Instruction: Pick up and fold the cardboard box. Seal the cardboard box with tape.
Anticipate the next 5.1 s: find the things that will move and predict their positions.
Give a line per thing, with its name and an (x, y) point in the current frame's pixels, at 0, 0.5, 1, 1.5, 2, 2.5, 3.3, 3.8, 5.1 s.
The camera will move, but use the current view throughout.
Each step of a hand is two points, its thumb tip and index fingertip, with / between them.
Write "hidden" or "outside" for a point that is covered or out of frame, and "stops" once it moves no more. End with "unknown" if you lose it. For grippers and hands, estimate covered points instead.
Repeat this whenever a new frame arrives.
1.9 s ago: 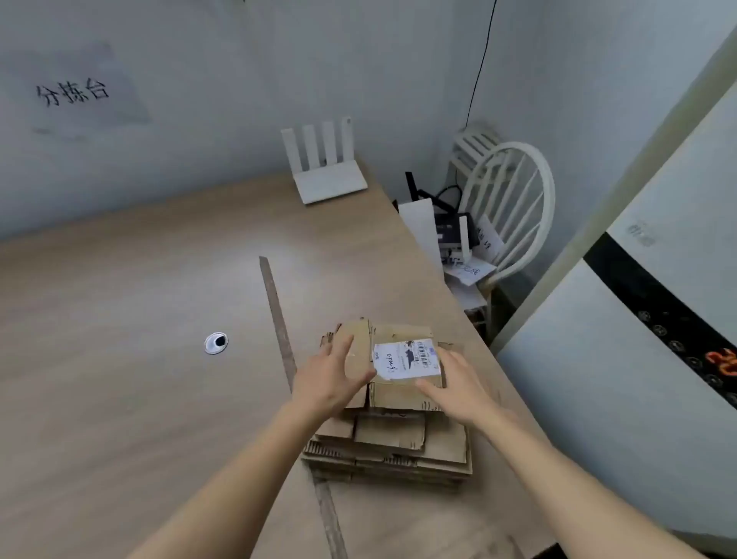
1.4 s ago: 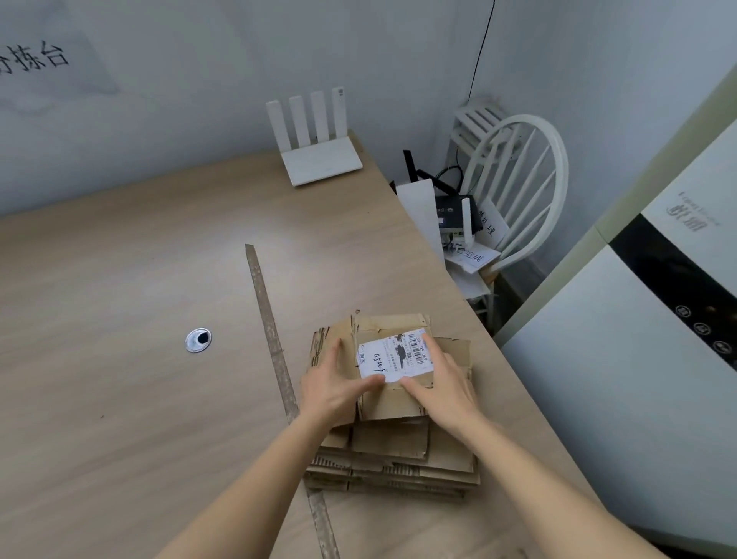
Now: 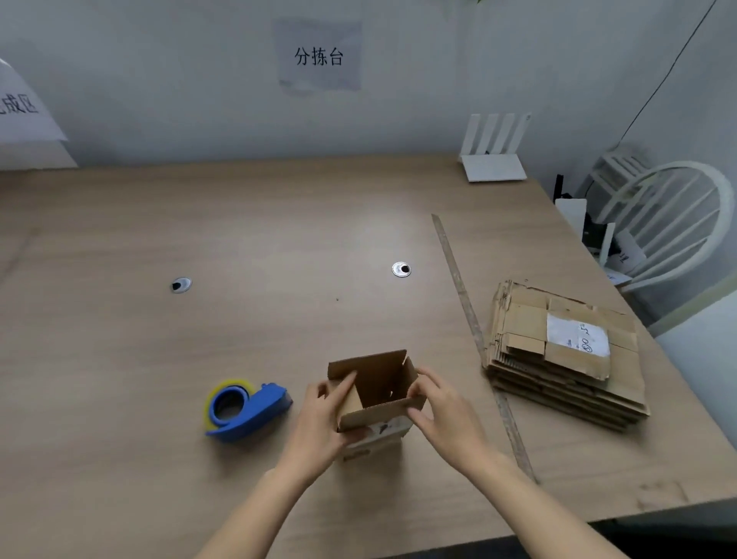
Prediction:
small cardboard box with printed label: (373, 403) (355, 405) (356, 407) (356, 408) (354, 413) (335, 422) (334, 422) (358, 423) (355, 429)
blue tape dispenser: (245, 410) (245, 410) (245, 410) (245, 410) (245, 410) (245, 410) (260, 407) (304, 429) (332, 411)
left hand: (372, 428)/(353, 366) (354, 428)/(340, 384) (350, 421)/(342, 390) (345, 413)/(331, 392) (356, 413)/(337, 399) (329, 420)/(316, 403) (268, 395)/(262, 372) (327, 408)/(327, 400) (357, 392)/(325, 393)
right hand: (405, 411)/(409, 404) (393, 424)/(393, 414) (378, 415)/(374, 380) (378, 411)/(378, 376) (369, 421)/(365, 386) (349, 432)/(346, 396) (350, 433)/(344, 400) (362, 406)/(346, 409) (390, 395)/(390, 401)

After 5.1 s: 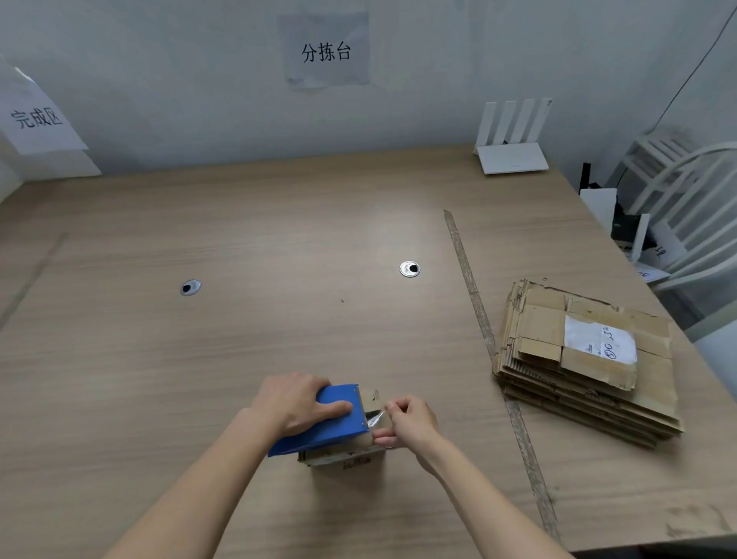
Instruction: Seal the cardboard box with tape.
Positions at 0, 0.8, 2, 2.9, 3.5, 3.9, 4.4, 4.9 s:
small cardboard box with printed label: (351, 438) (349, 435) (337, 429) (326, 432) (326, 430) (339, 425) (331, 429) (339, 433)
blue tape dispenser: (322, 421) (326, 421) (267, 437) (247, 435) (235, 439) (248, 439) (231, 449) (231, 449)
left hand: (350, 401)/(319, 401) (354, 399)/(326, 398) (291, 421)/(269, 412) (269, 421)/(259, 402) (260, 423)/(249, 408) (254, 425)/(244, 412) (278, 416)/(272, 406) (317, 402)/(314, 385)
right hand: (389, 403)/(389, 409) (370, 397)/(383, 409) (362, 414)/(366, 393) (358, 416)/(362, 394) (359, 417)/(362, 393) (373, 413)/(377, 394) (363, 419)/(377, 406) (357, 459)/(359, 415)

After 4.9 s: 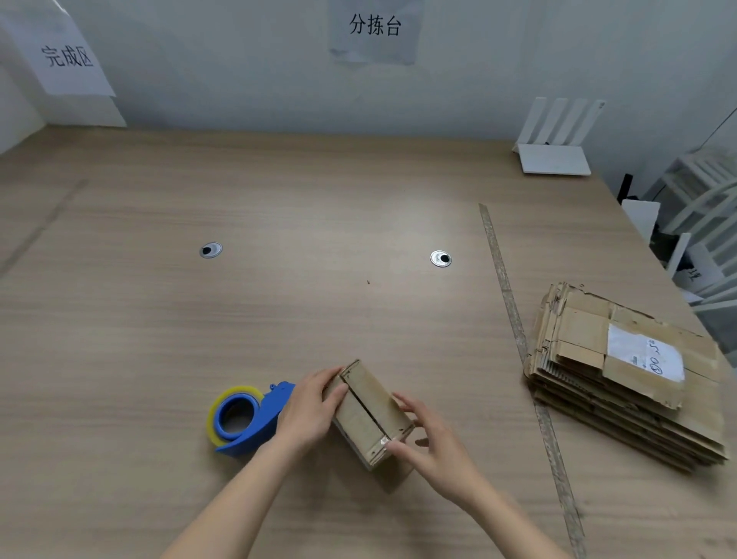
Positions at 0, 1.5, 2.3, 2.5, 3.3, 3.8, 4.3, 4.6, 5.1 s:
small cardboard box with printed label: (372, 415) (360, 427) (360, 427) (360, 427) (348, 415) (346, 413) (371, 424) (381, 419) (377, 412)
blue tape dispenser: (249, 418) (256, 390) (245, 474) (254, 474) (271, 471) (275, 446) (227, 441) (233, 446) (233, 446)
left hand: (343, 381)/(339, 363) (277, 391)/(280, 350) (286, 442)/(288, 420) (291, 443)/(291, 423) (303, 442)/(298, 426) (305, 428)/(293, 403) (306, 437)/(282, 385) (374, 445)/(378, 402) (362, 432)/(353, 386)
right hand: (386, 445)/(391, 399) (315, 368)/(302, 350) (416, 432)/(415, 436) (418, 433)/(417, 437) (322, 450)/(383, 381) (333, 460)/(382, 382) (430, 419)/(382, 371) (406, 438)/(404, 395) (399, 427)/(389, 391)

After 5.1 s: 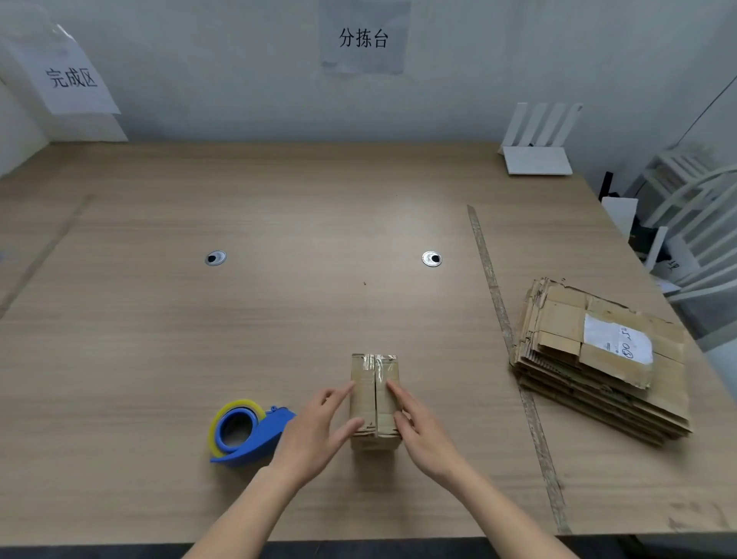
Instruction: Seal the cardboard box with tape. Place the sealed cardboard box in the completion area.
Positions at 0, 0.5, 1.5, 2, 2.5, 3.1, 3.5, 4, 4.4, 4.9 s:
small cardboard box with printed label: (375, 400) (373, 401) (375, 404) (375, 404) (372, 401) (361, 397) (367, 401) (385, 408) (396, 381) (394, 236)
blue tape dispenser: (249, 433) (253, 434) (261, 446) (282, 432) (308, 436) (290, 414) (261, 416) stops
left hand: (362, 417)/(353, 378) (282, 433)/(270, 396) (298, 421)/(292, 399) (317, 416)/(309, 397) (336, 421)/(319, 405) (321, 409)/(311, 384) (309, 425)/(290, 389) (375, 442)/(366, 377) (388, 433)/(369, 372) (358, 247)/(358, 251)
right hand: (396, 413)/(386, 381) (393, 402)/(388, 369) (423, 421)/(416, 422) (414, 437)/(409, 438) (365, 412)/(403, 388) (348, 435)/(397, 380) (408, 430)/(388, 362) (426, 415)/(405, 362) (409, 379)/(426, 364) (405, 264)/(420, 203)

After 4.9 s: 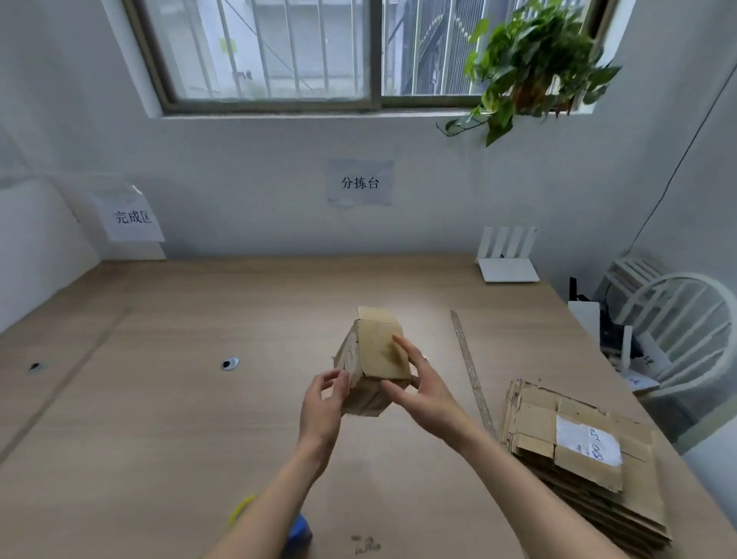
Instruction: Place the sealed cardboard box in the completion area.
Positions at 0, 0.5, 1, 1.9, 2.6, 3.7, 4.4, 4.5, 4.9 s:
small cardboard box with printed label: (373, 363) (287, 326) (2, 358) outside outside (74, 313) stops
left hand: (346, 372)/(347, 374) (286, 350)/(232, 294) outside outside outside (24, 308)/(30, 290) outside outside outside
right hand: (380, 387)/(390, 340) (304, 362)/(305, 276) outside outside outside (52, 306)/(58, 284) outside outside outside

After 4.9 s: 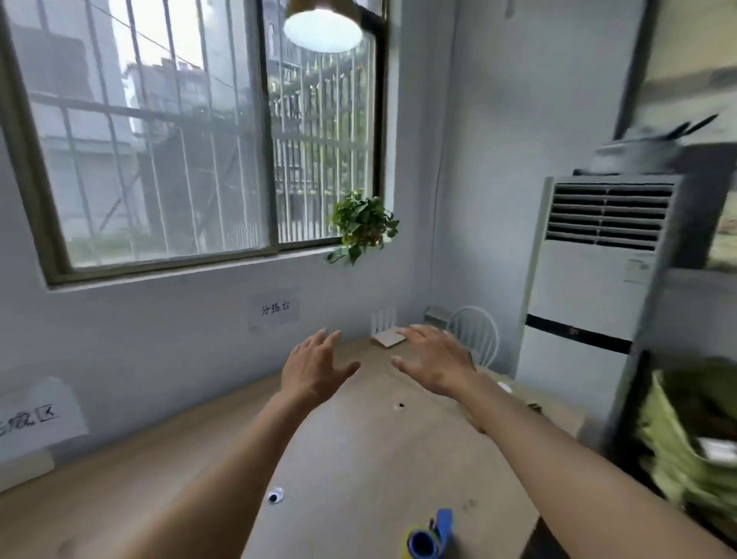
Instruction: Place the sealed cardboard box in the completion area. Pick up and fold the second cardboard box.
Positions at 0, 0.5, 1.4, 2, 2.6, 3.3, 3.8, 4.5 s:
small cardboard box with handwritten label: (489, 393) (489, 393) (489, 393) (489, 393) (489, 391) (494, 403) (489, 440) (485, 448)
left hand: (359, 360)/(337, 326) (586, 335)/(557, 311) (510, 328)/(491, 320) (486, 369)/(466, 366) (492, 386)/(464, 382) (495, 400)/(472, 386) (500, 445)/(473, 435) (482, 454)/(460, 444)
right hand: (392, 357)/(399, 328) (642, 344)/(639, 322) (539, 329)/(535, 319) (500, 375)/(494, 366) (495, 381)/(488, 368) (494, 394)/(493, 391) (505, 442)/(481, 421) (495, 430)/(483, 423)

